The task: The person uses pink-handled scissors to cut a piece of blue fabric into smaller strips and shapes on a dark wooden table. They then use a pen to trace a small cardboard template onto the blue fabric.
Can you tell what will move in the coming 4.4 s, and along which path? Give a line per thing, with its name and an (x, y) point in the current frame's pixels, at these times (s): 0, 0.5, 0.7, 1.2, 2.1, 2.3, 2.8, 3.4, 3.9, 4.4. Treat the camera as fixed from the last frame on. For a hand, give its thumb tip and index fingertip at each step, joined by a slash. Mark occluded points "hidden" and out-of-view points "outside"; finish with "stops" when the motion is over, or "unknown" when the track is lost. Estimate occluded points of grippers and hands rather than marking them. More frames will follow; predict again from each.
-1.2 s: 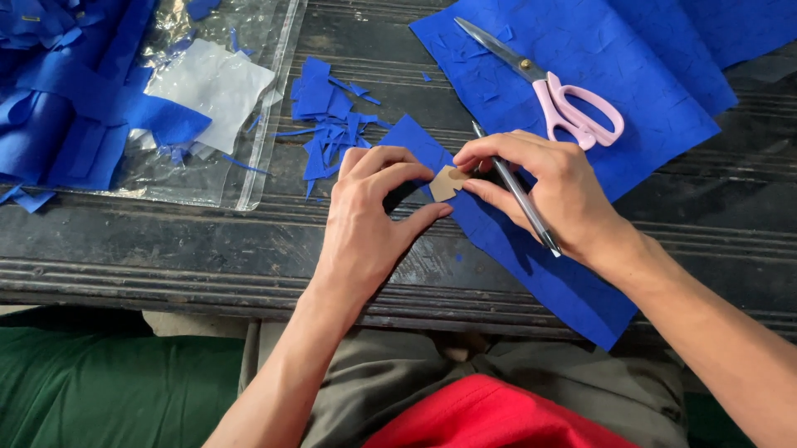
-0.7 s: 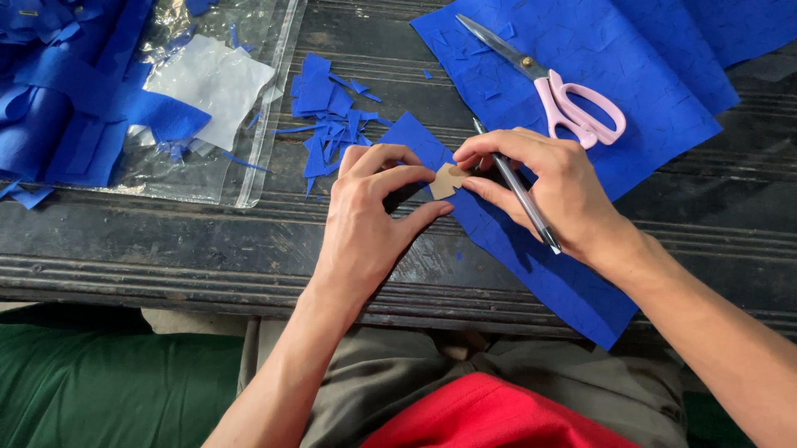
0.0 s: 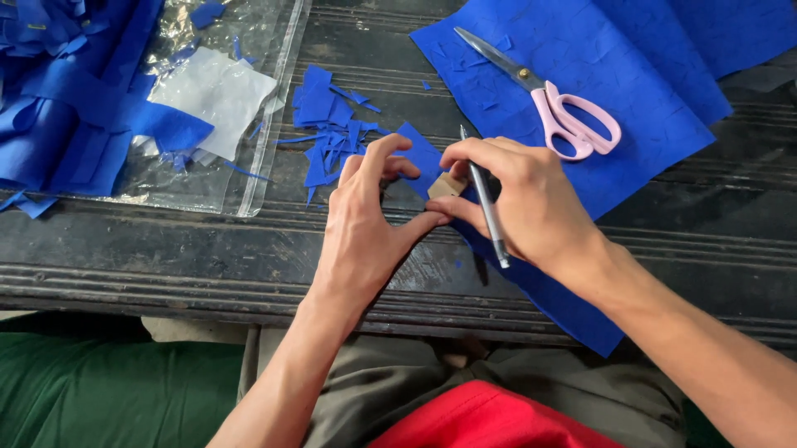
silver and black pen: (484, 199) (478, 194) (529, 154) (475, 192) (480, 180) (473, 204) (483, 209) (481, 205) (478, 203) (509, 189)
small cardboard template: (445, 188) (466, 161) (475, 150) (441, 194) (447, 183) (448, 180) (451, 194) stops
left hand: (446, 218)/(412, 150) (447, 220)/(413, 153) (452, 222)/(415, 155) (450, 216)/(432, 189) (450, 218)/(426, 177) (449, 215)/(434, 186) (451, 216)/(433, 189) stops
right hand: (431, 206)/(445, 170) (457, 183)/(448, 163) (492, 137)/(486, 125) (450, 183)/(446, 163) (453, 173)/(456, 152) (437, 197)/(449, 170) (453, 197)/(469, 179) (450, 199)/(465, 177) (448, 197)/(463, 175) (496, 159)/(495, 149)

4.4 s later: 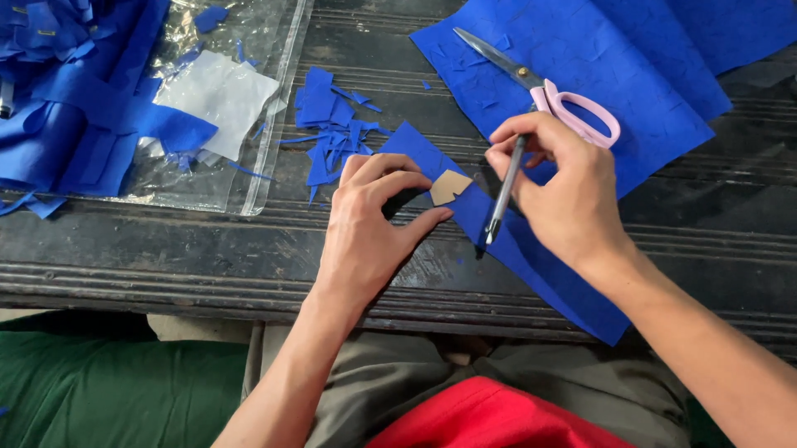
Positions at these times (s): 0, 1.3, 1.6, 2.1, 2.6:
silver and black pen: (507, 183) (484, 199) (485, 197) (582, 137) (554, 179)
left hand: (451, 209)/(433, 188) (449, 208)/(435, 186) (446, 183)/(442, 172) (448, 184)/(453, 173) (443, 192)/(452, 177)
right hand: (494, 154)/(492, 144) (456, 184)/(464, 170) (454, 184)/(465, 168) (517, 134)/(501, 117) (474, 193)/(480, 173)

